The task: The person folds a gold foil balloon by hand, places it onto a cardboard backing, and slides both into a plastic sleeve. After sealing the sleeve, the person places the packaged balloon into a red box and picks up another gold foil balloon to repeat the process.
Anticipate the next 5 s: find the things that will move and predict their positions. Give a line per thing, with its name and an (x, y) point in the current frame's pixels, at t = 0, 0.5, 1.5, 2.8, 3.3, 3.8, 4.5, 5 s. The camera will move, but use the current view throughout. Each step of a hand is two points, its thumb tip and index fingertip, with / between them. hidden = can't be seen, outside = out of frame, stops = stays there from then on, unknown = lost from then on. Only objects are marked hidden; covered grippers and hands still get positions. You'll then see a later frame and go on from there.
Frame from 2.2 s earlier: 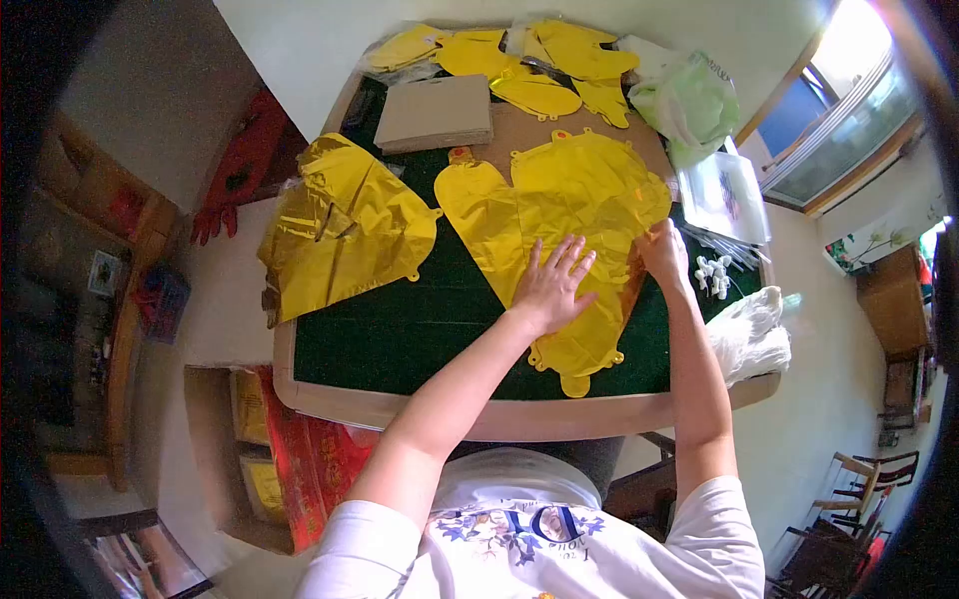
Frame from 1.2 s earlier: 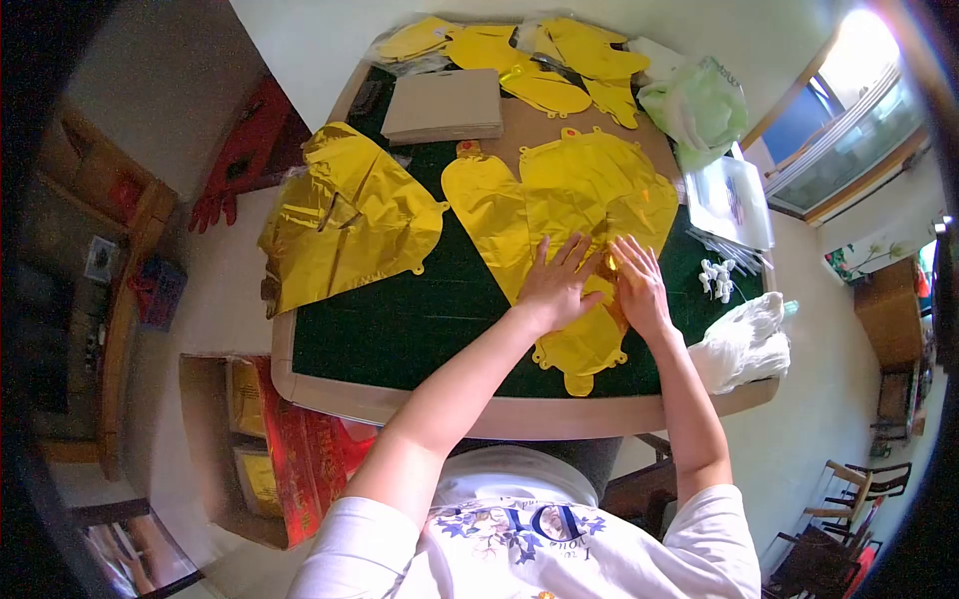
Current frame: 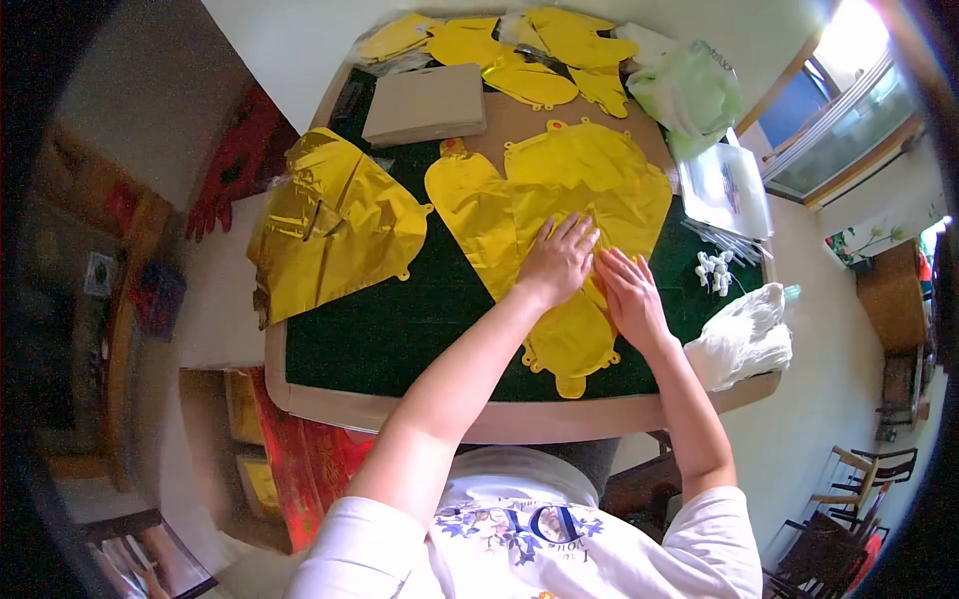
right hand: (610, 285)/(598, 260) (612, 250)/(600, 221) (626, 137)/(623, 136) (583, 178)/(586, 161) (616, 137)/(620, 132) (594, 179)/(582, 159) (592, 193)/(582, 174) (662, 188)/(666, 163)

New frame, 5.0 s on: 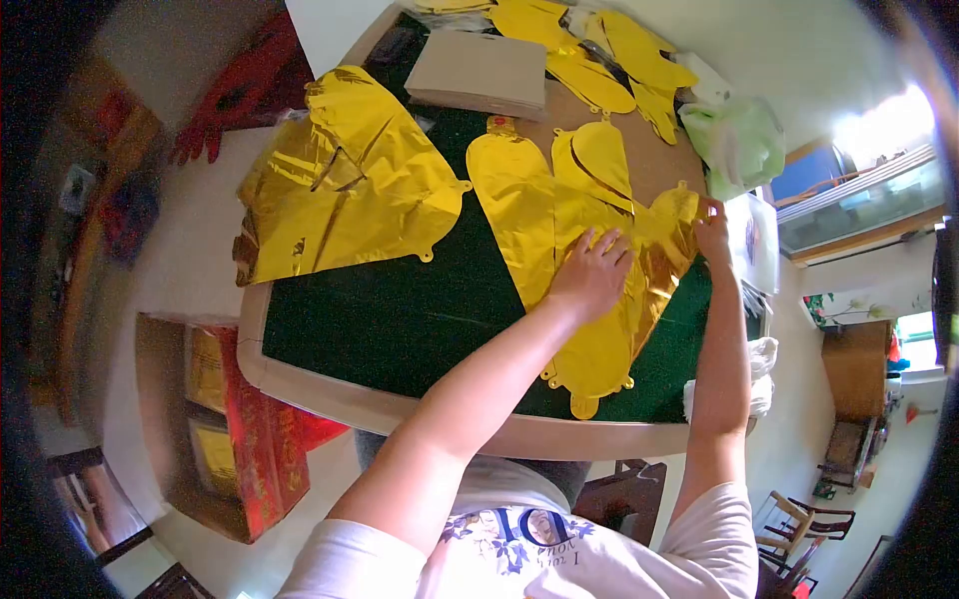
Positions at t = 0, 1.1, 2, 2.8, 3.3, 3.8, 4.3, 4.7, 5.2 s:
left hand: (621, 282)/(626, 250) (615, 278)/(619, 242) (610, 276)/(615, 254) (691, 311)/(708, 293) (626, 271)/(629, 246) (625, 274)/(629, 246) (622, 275)/(629, 248) (622, 274)/(629, 247) (627, 238)/(635, 215)
right hand: (692, 223)/(701, 200) (647, 247)/(640, 218) (652, 328)/(635, 300) (643, 331)/(638, 306) (647, 325)/(635, 301) (650, 338)/(633, 314) (659, 387)/(640, 363) (638, 292)/(638, 269) (630, 296)/(630, 283)

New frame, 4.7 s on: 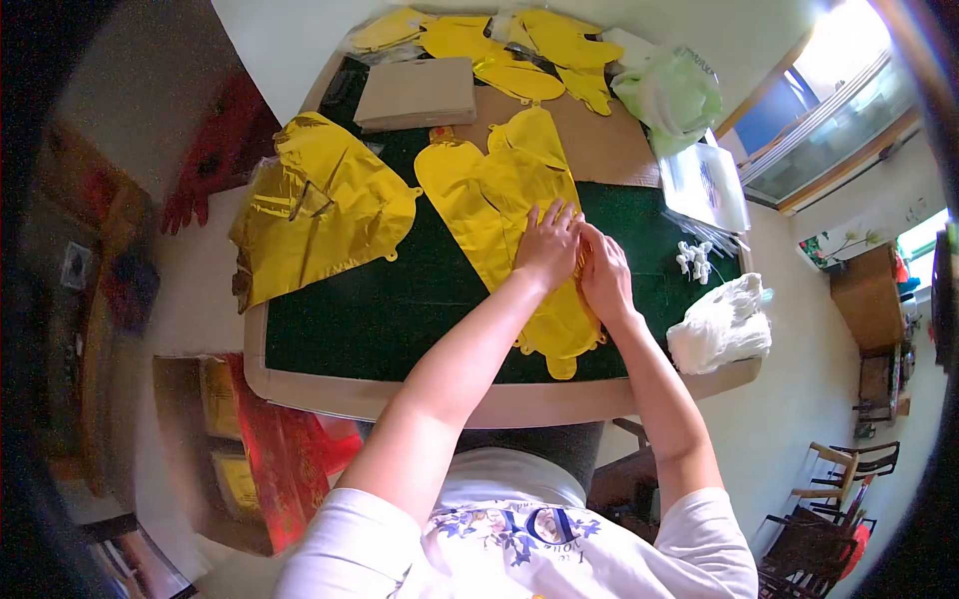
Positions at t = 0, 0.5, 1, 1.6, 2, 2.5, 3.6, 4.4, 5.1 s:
gold foil balloon: (536, 229) (535, 229) (532, 229) (530, 235) (525, 234) (554, 242) (545, 233) (542, 232) (547, 238)
left hand: (575, 239)/(578, 213) (573, 206)/(577, 183) (427, 188)/(421, 188) (460, 171)/(434, 169) (463, 163)/(442, 162) (509, 135)/(510, 140) (522, 232)/(512, 200) (520, 198)/(514, 167) (519, 302)/(501, 295)
right hand: (590, 249)/(584, 228) (585, 255)/(581, 243) (581, 258)/(579, 239) (581, 256)/(580, 245) (582, 260)/(579, 241) (580, 261)/(579, 241) (580, 236)/(576, 212) (548, 230)/(545, 206) unknown

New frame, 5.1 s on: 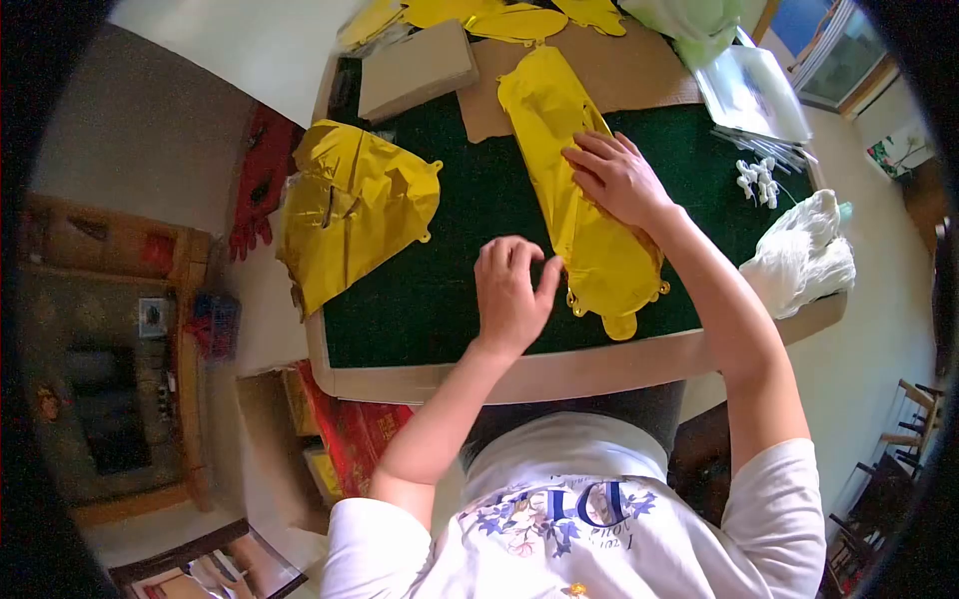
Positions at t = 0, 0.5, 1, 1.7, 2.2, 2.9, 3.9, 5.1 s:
left hand: (558, 262)/(537, 258) (569, 298)/(562, 299) (555, 269)/(543, 258) (548, 294)/(568, 271) (549, 301)/(566, 280) (571, 315)/(558, 297) (575, 333)/(577, 321) (561, 313)/(569, 294)

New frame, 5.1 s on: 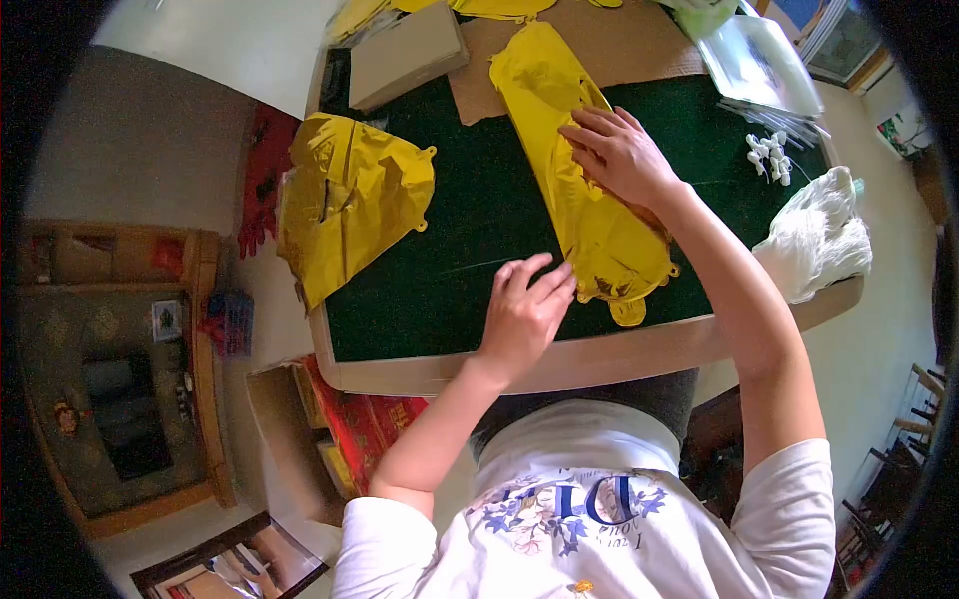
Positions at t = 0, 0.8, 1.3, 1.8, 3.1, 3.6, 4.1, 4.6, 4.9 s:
gold foil balloon: (581, 165) (573, 150) (574, 148) (575, 156) (584, 173) (577, 160) (568, 145) (557, 131) (559, 133)
left hand: (564, 301)/(572, 280) (553, 194)/(544, 151) (518, 127)/(501, 91) (548, 207)/(512, 155) (560, 263)/(563, 233) (522, 151)/(513, 112) (543, 163)/(538, 130) stops
right hand: (578, 151)/(569, 126) (581, 150)/(571, 125) (581, 150)/(570, 126) (581, 150)/(571, 126) (579, 151)/(569, 128) (581, 152)/(572, 127) (580, 152)/(569, 123) (558, 94)/(544, 71) (519, 51)/(518, 39)

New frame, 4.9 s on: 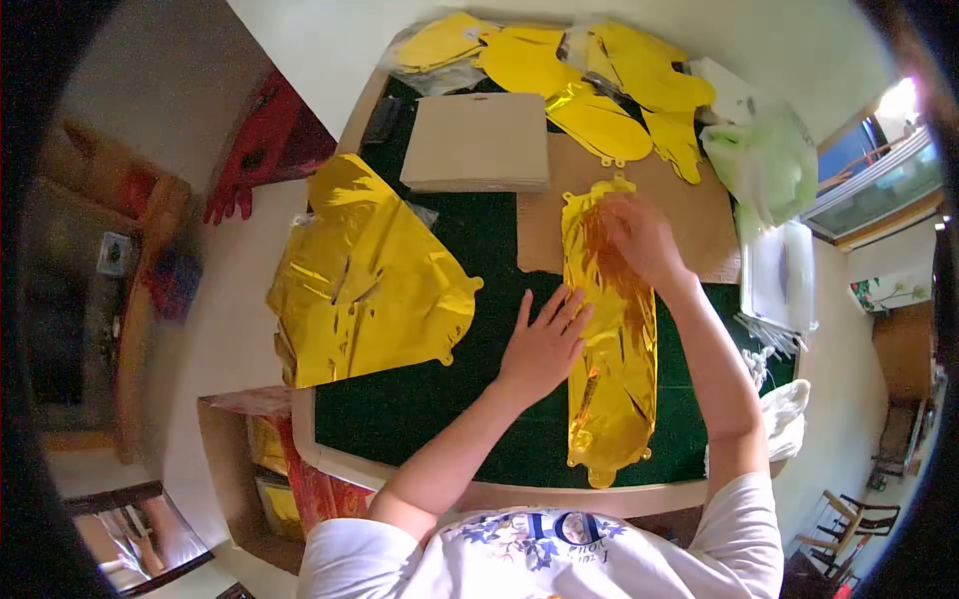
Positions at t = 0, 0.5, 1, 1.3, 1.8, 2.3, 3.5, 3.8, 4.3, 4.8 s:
gold foil balloon: (610, 326) (603, 325) (612, 344) (612, 344) (612, 344) (613, 349) (610, 355) (606, 358) (602, 340) (601, 340)
cardboard backing sheet: (477, 139) (484, 137) (600, 261) (610, 358) (607, 359) (603, 364) (605, 368) (601, 368) (601, 364) hidden
left hand: (581, 342)/(585, 307) (582, 343)/(588, 307) (493, 310)/(481, 283) (590, 401)/(604, 365) (586, 401)/(597, 368) (585, 398)/(601, 367) (585, 405)/(602, 374) (587, 402)/(602, 370) (584, 399)/(597, 367) unknown
right hand: (606, 219)/(607, 199) (543, 150)/(558, 154) (675, 293)/(677, 301) (664, 384)/(661, 387) (666, 418)/(666, 419) (643, 433)/(646, 436) (646, 428)/(652, 432) (634, 432)/(641, 436) (646, 275)/(656, 277) (636, 280)/(644, 276)

